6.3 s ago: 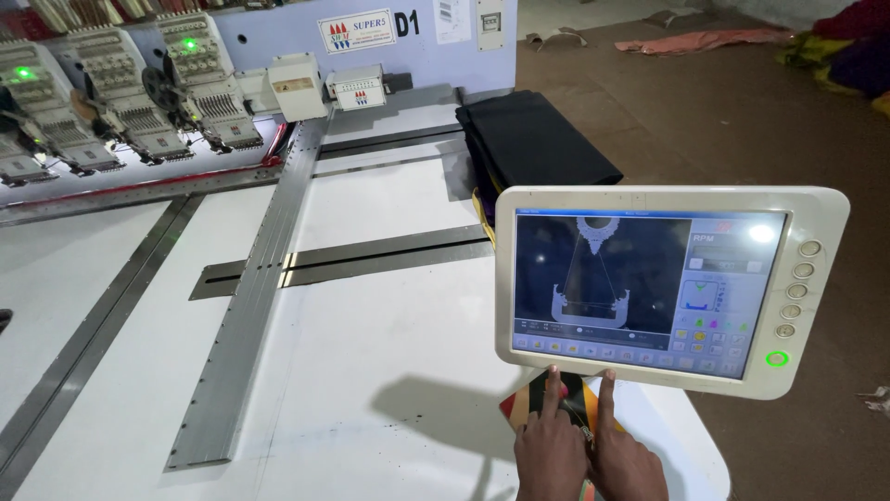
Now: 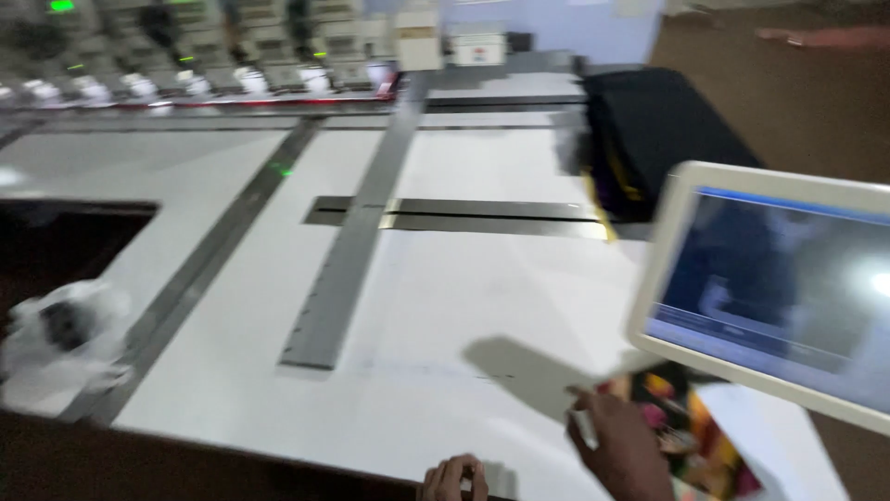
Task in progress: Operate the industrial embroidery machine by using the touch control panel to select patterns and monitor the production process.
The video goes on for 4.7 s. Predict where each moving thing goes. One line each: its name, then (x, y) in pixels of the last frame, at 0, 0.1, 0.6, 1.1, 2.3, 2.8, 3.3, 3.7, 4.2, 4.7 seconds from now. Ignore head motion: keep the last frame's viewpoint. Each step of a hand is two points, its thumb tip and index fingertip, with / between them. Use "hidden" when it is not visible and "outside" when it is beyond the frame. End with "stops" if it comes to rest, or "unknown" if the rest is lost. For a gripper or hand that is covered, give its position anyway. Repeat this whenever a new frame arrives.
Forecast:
left hand: (477, 467)/(481, 467) (422, 449)/(417, 442) (110, 436)/(75, 415) outside (56, 161)/(52, 145) (131, 90)/(132, 86) (189, 55)/(190, 54) (202, 61)/(199, 59) (202, 62)/(199, 59) (213, 83)/(215, 82)
right hand: (574, 421)/(570, 415) (487, 425)/(484, 393) (169, 419)/(159, 383) outside (99, 186)/(116, 173) (168, 133)/(180, 123) (203, 90)/(213, 80) (219, 88)/(222, 73) (217, 83)/(223, 74) (217, 83)/(225, 83)

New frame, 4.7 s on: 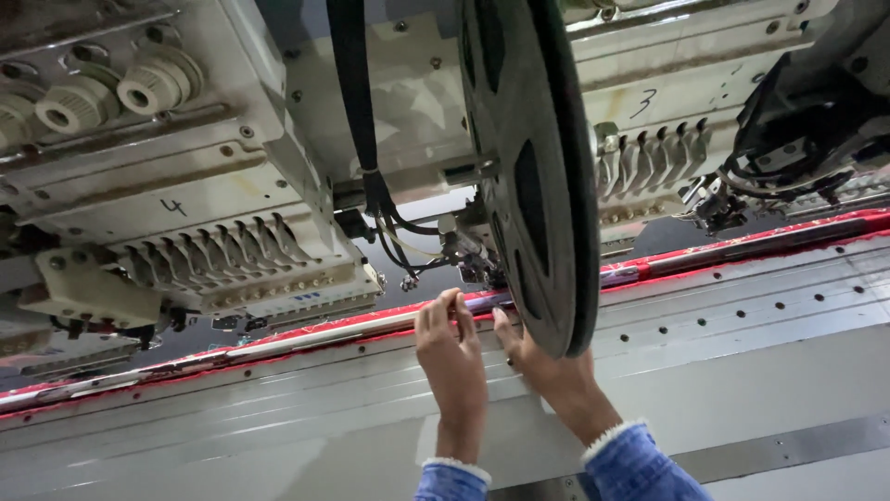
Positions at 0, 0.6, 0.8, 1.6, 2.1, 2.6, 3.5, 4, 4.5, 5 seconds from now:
left hand: (461, 304)/(458, 294) (494, 328)/(480, 313) (494, 326)/(480, 313) (546, 449)/(520, 401) outside unknown
right hand: (495, 310)/(510, 293) (502, 330)/(517, 296) (504, 329)/(517, 292) (582, 471)/(598, 398) unknown

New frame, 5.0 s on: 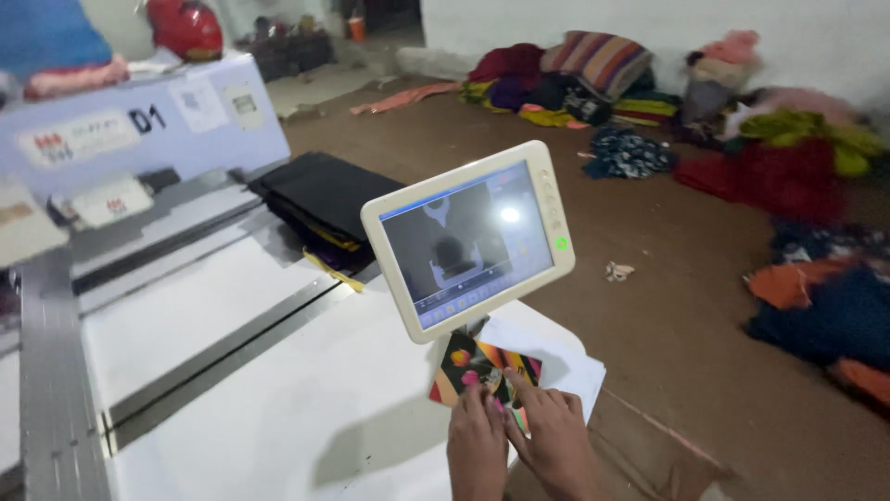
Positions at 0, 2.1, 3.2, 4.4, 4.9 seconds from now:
right hand: (505, 412)/(507, 370) (492, 346)/(482, 309) stops

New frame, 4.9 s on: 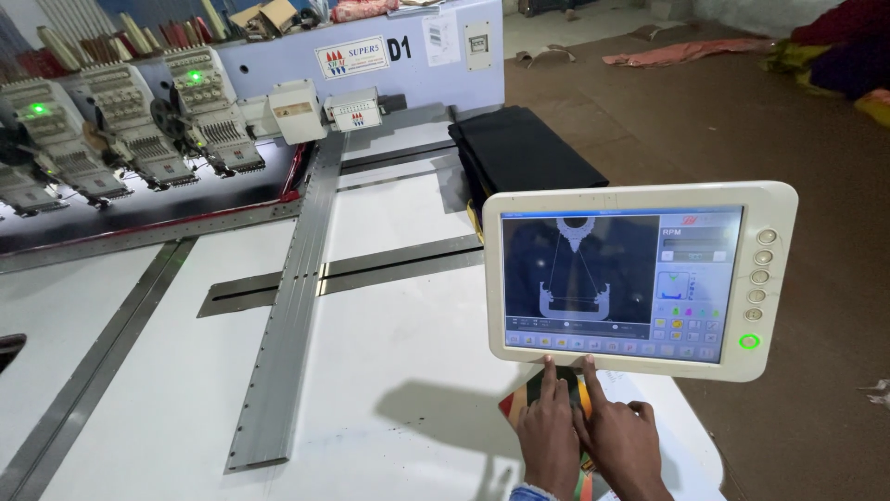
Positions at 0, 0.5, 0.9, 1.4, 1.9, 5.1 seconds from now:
left hand: (564, 413)/(561, 382) (559, 412)/(561, 385) (560, 412)/(560, 385) (558, 419)/(562, 385) (549, 426)/(559, 381) (552, 419)/(556, 402)
right hand: (576, 407)/(587, 359) (572, 410)/(585, 359) (574, 412)/(586, 358) (575, 411)/(588, 359) (646, 402)/(656, 355) (639, 437)/(652, 380)

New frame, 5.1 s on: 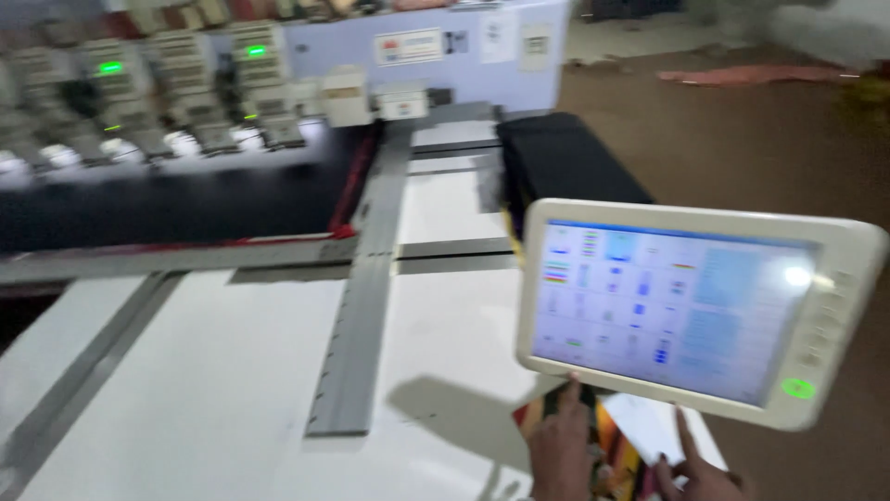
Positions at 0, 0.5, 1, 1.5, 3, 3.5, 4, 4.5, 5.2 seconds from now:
left hand: (575, 429)/(580, 412) (558, 443)/(577, 399) stops
right hand: (664, 459)/(683, 403) (650, 454)/(673, 400) (648, 455)/(673, 399) (649, 452)/(673, 397) (617, 453)/(642, 397) (634, 454)/(660, 398) (629, 449)/(651, 396) (592, 432)/(585, 373) (664, 429)/(677, 390)

